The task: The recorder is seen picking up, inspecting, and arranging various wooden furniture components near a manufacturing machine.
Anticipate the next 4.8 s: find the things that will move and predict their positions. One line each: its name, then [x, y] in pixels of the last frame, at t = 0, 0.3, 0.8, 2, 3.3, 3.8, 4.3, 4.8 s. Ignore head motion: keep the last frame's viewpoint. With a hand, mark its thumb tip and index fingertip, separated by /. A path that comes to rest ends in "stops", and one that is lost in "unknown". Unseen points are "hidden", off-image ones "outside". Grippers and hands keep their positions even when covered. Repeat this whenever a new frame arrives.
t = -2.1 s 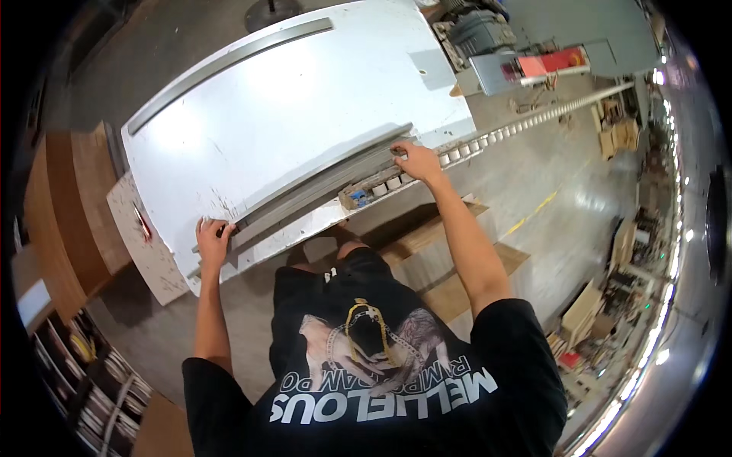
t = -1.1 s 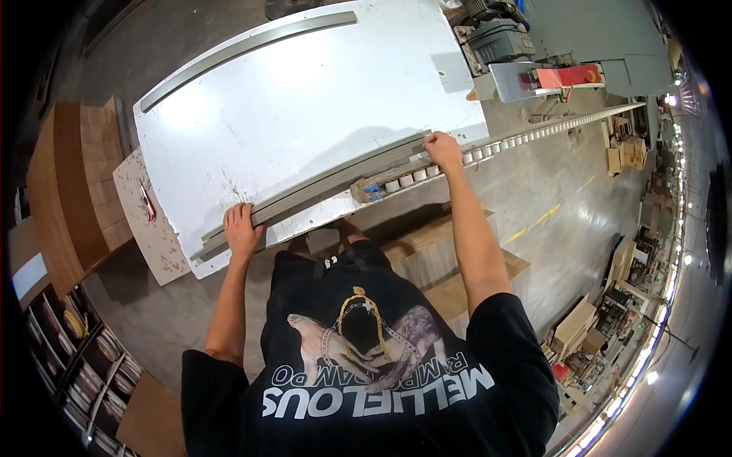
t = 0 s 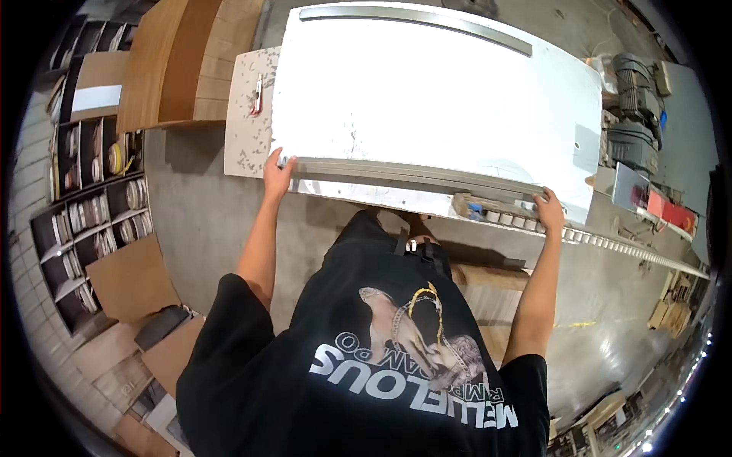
stack of long grey wooden strips: [417, 177] [412, 171] [414, 169] [402, 172] [422, 166] [475, 171] [461, 167] [444, 169]
long grey wooden strip: hidden hidden hidden [611, 170] [611, 170] [611, 170] [606, 156] [466, 126]
left hand: [292, 160]/[279, 152] [292, 154]/[285, 151] [301, 153]/[289, 150] [351, 173]/[352, 153] [345, 169]/[341, 144] [511, 187]/[526, 164] [526, 142]/[547, 124] [362, 119]/[351, 117]
right hand: [532, 192]/[543, 185] [532, 187]/[544, 183] [530, 183]/[542, 188] [450, 197]/[464, 190] [436, 186]/[456, 175] [426, 175]/[441, 171] [427, 178]/[443, 168] [435, 186]/[453, 173]

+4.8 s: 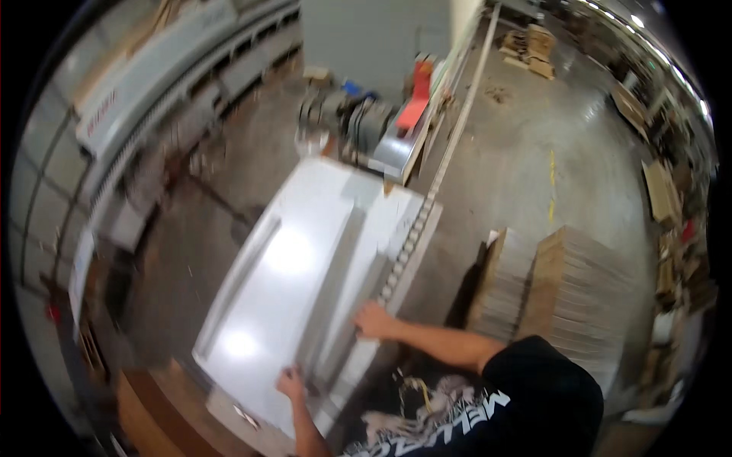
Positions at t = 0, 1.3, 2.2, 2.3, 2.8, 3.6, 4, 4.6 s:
stack of long grey wooden strips: [349, 326] [342, 342] [339, 338] [338, 339] [340, 337] [354, 309] [352, 299] [349, 321]
long grey wooden strip: hidden hidden hidden [381, 161] [381, 161] [381, 161] [384, 155] [340, 248]
left hand: [295, 364]/[292, 370] [292, 418]/[290, 418] [290, 418]/[289, 418] [289, 419]/[289, 418] [291, 419]/[291, 418] [342, 306]/[332, 295] [351, 218]/[336, 201] [291, 328]/[294, 337]
right hand: [359, 337]/[355, 319] [378, 265]/[380, 246] [376, 266]/[382, 259] [375, 265]/[381, 259] [376, 266]/[382, 260] [365, 265]/[367, 258] [358, 264]/[362, 259] [371, 269]/[372, 268]

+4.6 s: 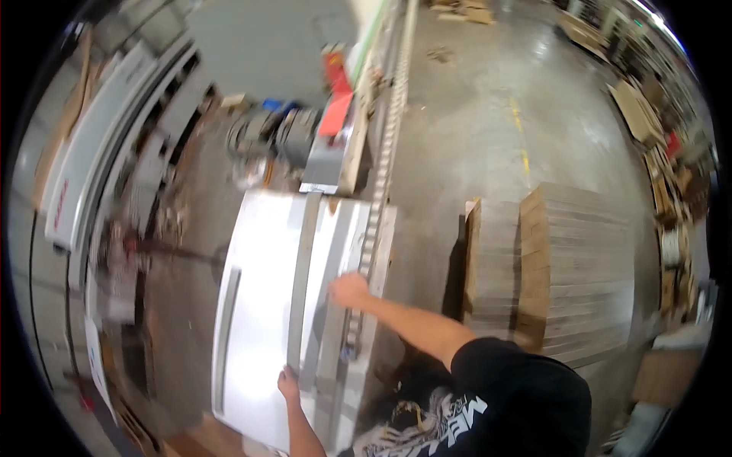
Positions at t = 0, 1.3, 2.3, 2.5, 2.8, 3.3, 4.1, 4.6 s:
stack of long grey wooden strips: [332, 348] [329, 365] [328, 361] [328, 362] [328, 363] [328, 361] [326, 367] [324, 361]
left hand: [285, 363]/[291, 370] [317, 435]/[310, 438] [314, 437]/[308, 441] [312, 437]/[309, 437] [318, 439]/[317, 438] [311, 438]/[310, 437] [308, 431]/[298, 436] [314, 367]/[299, 365]
right hand: [338, 292]/[340, 290] [341, 274]/[344, 255] [334, 287]/[344, 272] [335, 287]/[345, 273] [334, 290]/[345, 275] [335, 290]/[340, 272] [331, 285]/[331, 263] [328, 284]/[331, 277]

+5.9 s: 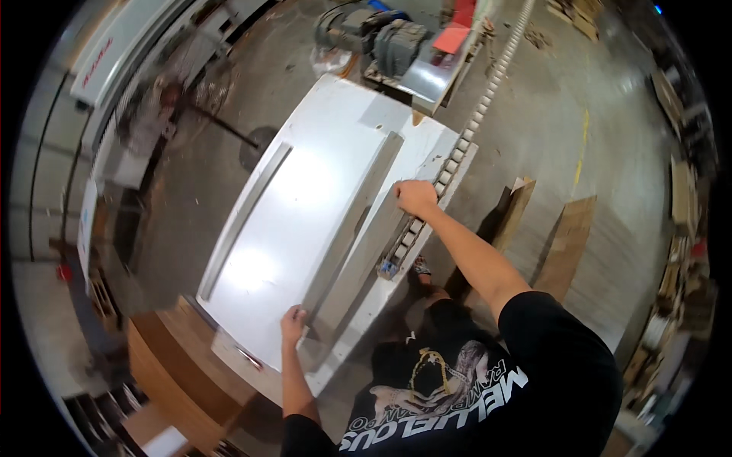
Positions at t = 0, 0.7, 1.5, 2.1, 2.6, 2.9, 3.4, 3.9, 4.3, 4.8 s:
stack of long grey wooden strips: [357, 268] [353, 281] [350, 287] [345, 287] [313, 296] [207, 333] [504, 375] [479, 411] [490, 389] [502, 352]
left hand: [303, 312]/[301, 307] [300, 351]/[292, 349] [298, 376]/[289, 379] [335, 384]/[319, 386] [328, 384]/[319, 378] [325, 381]/[318, 366] [380, 405]/[377, 382] [421, 392]/[422, 371] [432, 364]/[432, 344] [449, 336]/[445, 315]
right hand: [401, 202]/[397, 195] [407, 192]/[404, 165] [362, 222]/[361, 188] [349, 296]/[323, 286] [331, 299]/[302, 284] [257, 357]/[228, 325] [494, 387]/[512, 361] [495, 414]/[492, 407] [502, 392]/[498, 387] [523, 358]/[518, 352]

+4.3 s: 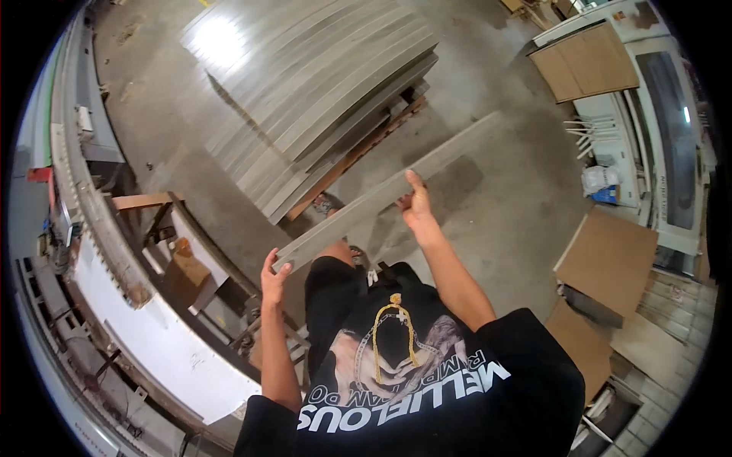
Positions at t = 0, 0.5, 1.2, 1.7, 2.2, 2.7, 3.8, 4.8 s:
stack of long grey wooden strips: [391, 191] [336, 151] [349, 139] [375, 108] [377, 105] [375, 111] [382, 105] [391, 101]
left hand: [290, 264]/[277, 249] [289, 219]/[275, 210] [260, 220]/[267, 220] [239, 227]/[256, 225] [250, 212]/[263, 214] [250, 216]/[272, 216] [250, 200]/[266, 202] [251, 208]/[267, 213]
right hand: [407, 173]/[406, 174] [381, 124]/[376, 127] [414, 104]/[409, 123] [443, 53]/[439, 64] [445, 53]/[435, 68] [456, 51]/[446, 67] [443, 42]/[431, 59] [449, 43]/[436, 57]

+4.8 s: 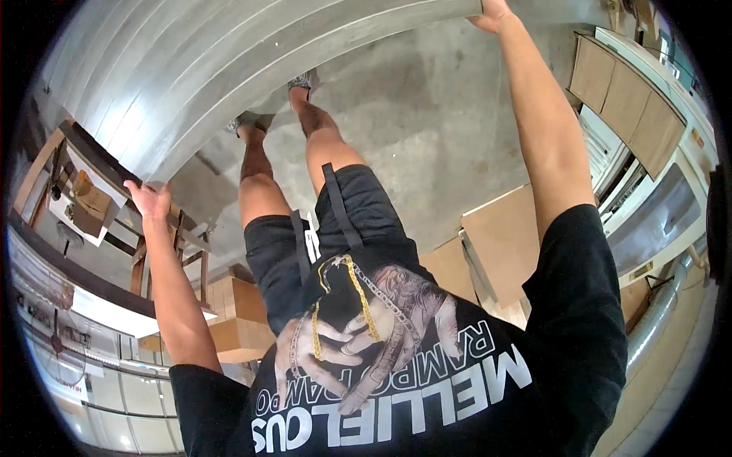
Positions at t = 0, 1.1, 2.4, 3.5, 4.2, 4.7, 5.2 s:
stack of long grey wooden strips: [300, 62] [398, 46] stops
long grey wooden strip: hidden hidden [65, 317] [65, 317] [37, 293] [97, 293] [112, 287]
left hand: [125, 180]/[146, 166] [151, 187]/[157, 178] [275, 252]/[275, 242] [143, 291]/[139, 288] [106, 278]/[105, 281] [146, 296]/[147, 299] [159, 307]/[158, 309]
right hand: outside [486, 9]/[475, 8] [310, 146]/[314, 129] [211, 141]/[216, 135] [215, 196]/[220, 189] [205, 192]/[212, 184] [142, 206]/[145, 190]

